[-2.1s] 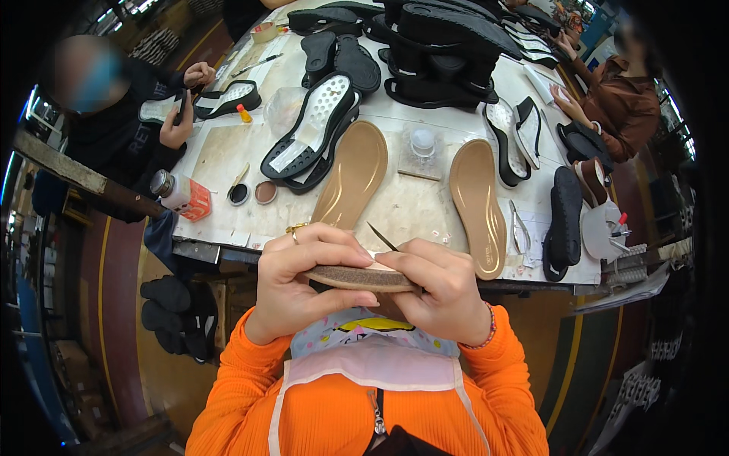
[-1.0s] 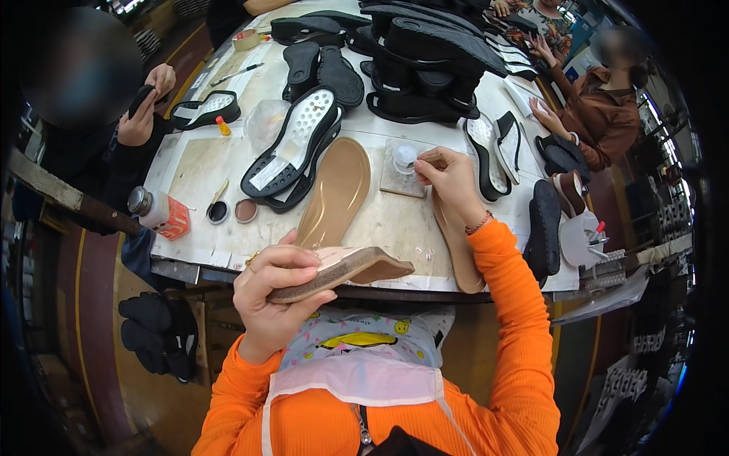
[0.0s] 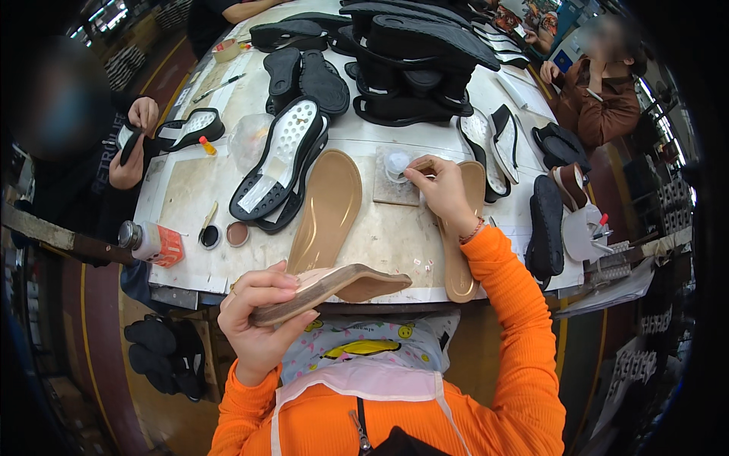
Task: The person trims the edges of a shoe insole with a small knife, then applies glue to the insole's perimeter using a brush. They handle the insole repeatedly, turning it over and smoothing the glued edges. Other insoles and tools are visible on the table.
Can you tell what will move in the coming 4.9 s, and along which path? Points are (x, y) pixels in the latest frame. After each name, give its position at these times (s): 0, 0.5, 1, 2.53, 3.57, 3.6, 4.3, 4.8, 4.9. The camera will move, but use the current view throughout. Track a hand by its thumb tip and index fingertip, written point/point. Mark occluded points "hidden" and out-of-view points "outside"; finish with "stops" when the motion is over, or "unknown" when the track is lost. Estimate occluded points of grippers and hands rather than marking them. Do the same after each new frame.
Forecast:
brown-edged insole with cream face: (335, 285) (333, 283) (332, 283) (316, 297) (335, 323) (335, 323) (342, 311) stops
thin pointed glue applicator stick: (421, 172) (420, 175) (422, 167) (384, 276) (403, 297) (402, 297) (431, 238) (433, 174) (431, 168)
left hand: (317, 313)/(291, 293) (314, 311)/(286, 292) (326, 311)/(299, 286) (337, 305)/(316, 282) (347, 345)/(327, 334) (347, 345)/(327, 334) (349, 335)/(329, 327) (350, 337)/(332, 322) (349, 335)/(331, 318)
right hand: (406, 171)/(409, 170) (405, 174)/(408, 171) (408, 173)/(410, 166) (355, 292)/(355, 289) (380, 316)/(383, 308) (380, 317)/(383, 309) (421, 243)/(418, 236) (425, 177)/(421, 171) (423, 172)/(420, 166)

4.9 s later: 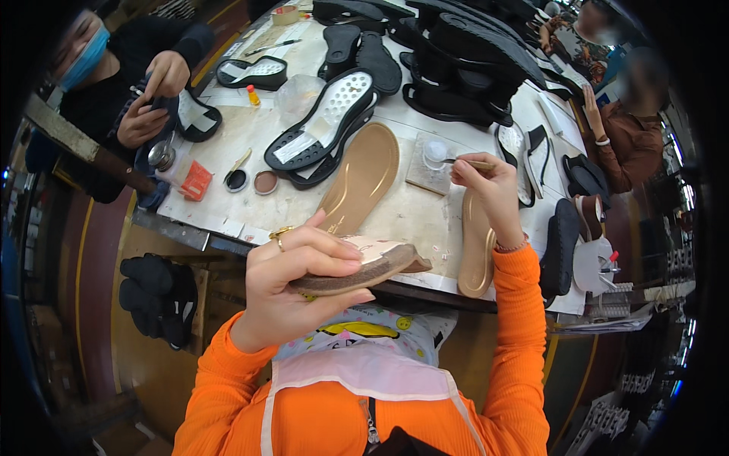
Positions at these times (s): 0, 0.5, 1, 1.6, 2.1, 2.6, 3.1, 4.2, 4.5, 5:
thin pointed glue applicator stick: (467, 163) (459, 162) (457, 164) (438, 265) (430, 265) (432, 260) (430, 273) (461, 165) stops
left hand: (366, 295)/(354, 271) (364, 293)/(350, 264) (363, 292)/(347, 264) (378, 282)/(365, 249) (382, 282)/(369, 252) (373, 282)/(362, 259) (374, 293)/(362, 274) (370, 296)/(358, 283) unknown
right hand: (459, 164)/(456, 159) (445, 161)/(447, 160) (444, 163)/(446, 161) (402, 278)/(411, 265) (394, 280)/(397, 265) (397, 270)/(401, 261) (402, 281)/(409, 273) (445, 161)/(448, 161) stops

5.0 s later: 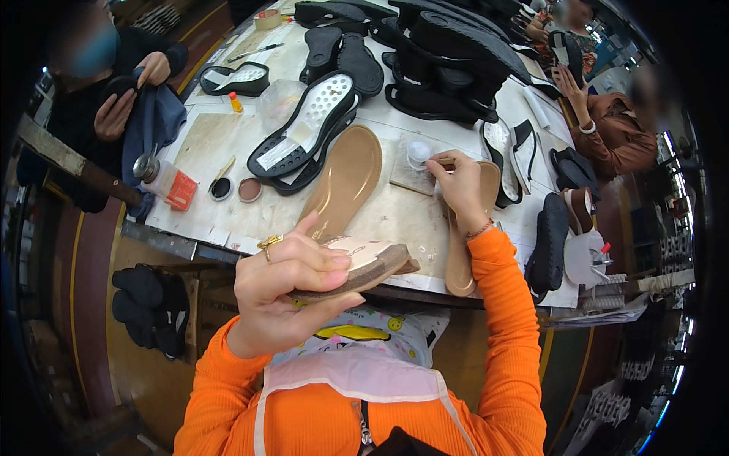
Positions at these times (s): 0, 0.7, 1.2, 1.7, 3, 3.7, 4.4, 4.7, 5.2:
brown-edged insole with cream face: (360, 266) (348, 278) (345, 281) (346, 282) (367, 276) (370, 269) (371, 275) (370, 274) (369, 267)
thin pointed glue applicator stick: (442, 164) (428, 273) (417, 278) (418, 278) (459, 148) (446, 163) stops
left hand: (357, 300)/(343, 283) (370, 294)/(351, 269) (375, 290)/(358, 271) (371, 299)/(357, 274) (366, 316)/(348, 297) (367, 309)/(349, 292) (369, 314)/(348, 297) (367, 311)/(345, 297) (366, 299)/(352, 273)
right hand: (428, 162)/(432, 159) (388, 286)/(394, 272) (376, 292)/(381, 277) (380, 284)/(383, 275) (449, 144)/(448, 144) (430, 162)/(434, 160) stops

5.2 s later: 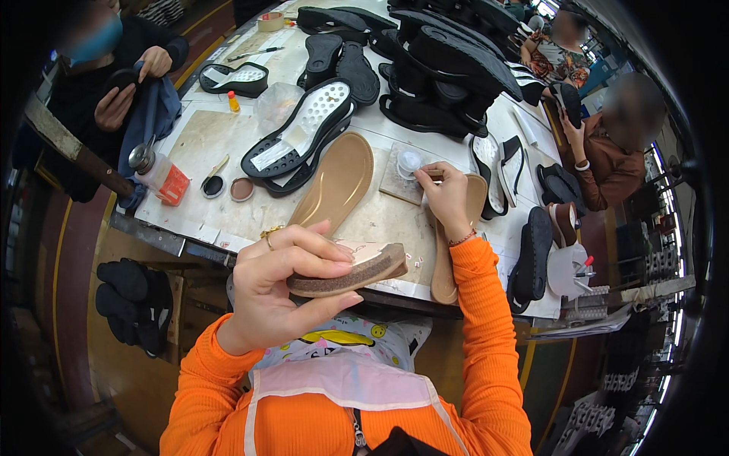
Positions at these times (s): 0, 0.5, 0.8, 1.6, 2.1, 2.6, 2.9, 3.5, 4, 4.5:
brown-edged insole with cream face: (360, 268) (359, 266) (354, 278) (352, 283) (368, 278) (371, 273) (376, 274) (382, 271) stops
thin pointed glue applicator stick: (431, 172) (455, 197) (430, 281) (428, 284) (428, 297) (433, 183) (430, 187) stops
left hand: (356, 299)/(344, 273) (364, 296)/(353, 267) (372, 298)/(358, 271) (367, 304)/(355, 281) (365, 312)/(354, 294) (362, 312)/(349, 296) (363, 309)/(351, 293) (375, 309)/(364, 290) (379, 318)/(368, 300) (382, 319)/(371, 301)
right hand: (417, 173)/(421, 172) (437, 205)/(438, 200) (388, 297)/(399, 283) (385, 292)/(396, 283) (387, 307)/(399, 295) (421, 180)/(421, 180) (420, 185)/(420, 186) stops

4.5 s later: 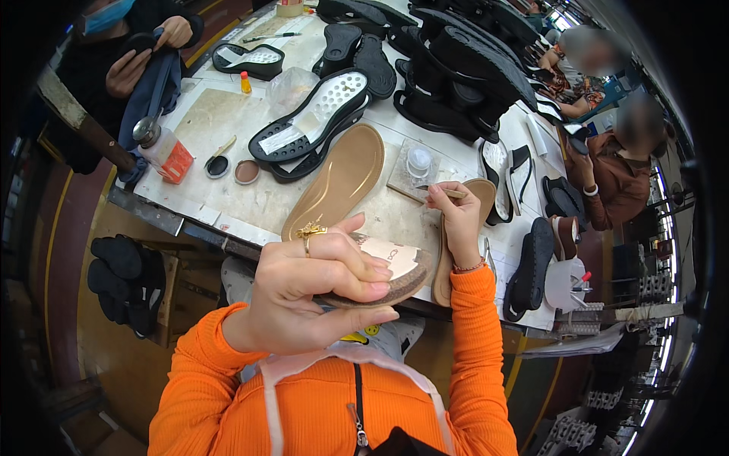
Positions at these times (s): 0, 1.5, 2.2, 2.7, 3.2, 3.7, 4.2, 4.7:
brown-edged insole with cream face: (394, 271) (376, 263) (383, 268) (385, 263) (379, 270) (376, 273) (388, 275) (398, 271)
thin pointed glue applicator stick: (442, 192) (444, 172) (440, 173) (442, 170) (459, 286) (454, 290) (454, 297) (485, 210)
left hand: (386, 316)/(378, 297) (368, 296)/(364, 271) (369, 309)/(370, 276) (374, 302)/(373, 266) (389, 294)/(388, 261) (390, 295)/(393, 264) (386, 308)/(382, 283) (387, 318)/(379, 294)
right hand: (433, 187)/(432, 188) (432, 170)/(432, 171) (425, 169)/(428, 170) (430, 166)/(432, 166) (409, 291)/(422, 277) (405, 288)/(415, 277) (410, 299)/(423, 291) (470, 208)/(470, 208)

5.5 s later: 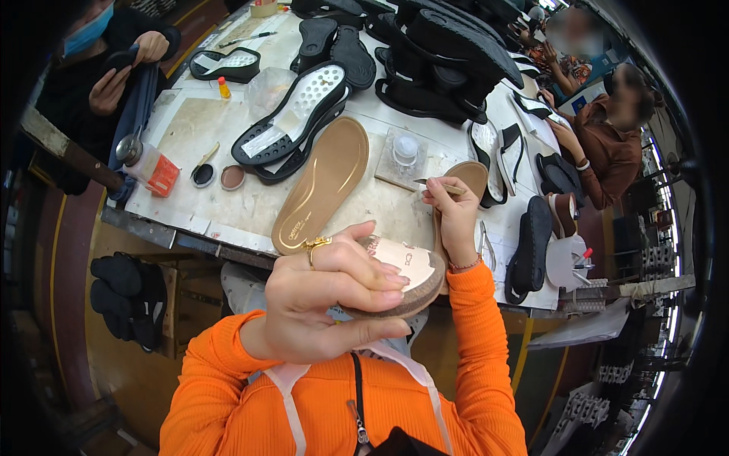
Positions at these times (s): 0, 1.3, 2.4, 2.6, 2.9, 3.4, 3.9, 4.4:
brown-edged insole with cream face: (408, 278) (410, 261) (424, 266) (426, 267) (428, 266) (422, 261) (389, 249) (388, 252)
thin pointed glue applicator stick: (440, 186) (433, 183) (435, 184) (435, 185) (433, 185) (436, 184) (434, 156) (426, 155)
left hand: (398, 336)/(392, 309) (403, 309)/(394, 285) (417, 319)/(407, 297) (421, 319)/(414, 295) (422, 314)/(412, 288) (416, 289)/(413, 271) (382, 288)/(374, 260) (381, 300)/(371, 268)
right hand: (432, 182)/(431, 182) (424, 178)/(422, 179) (425, 179)/(424, 180) (424, 179)/(424, 181) (426, 179)/(424, 180) (428, 176)/(426, 177) (417, 155)/(418, 155) (411, 154)/(415, 154)

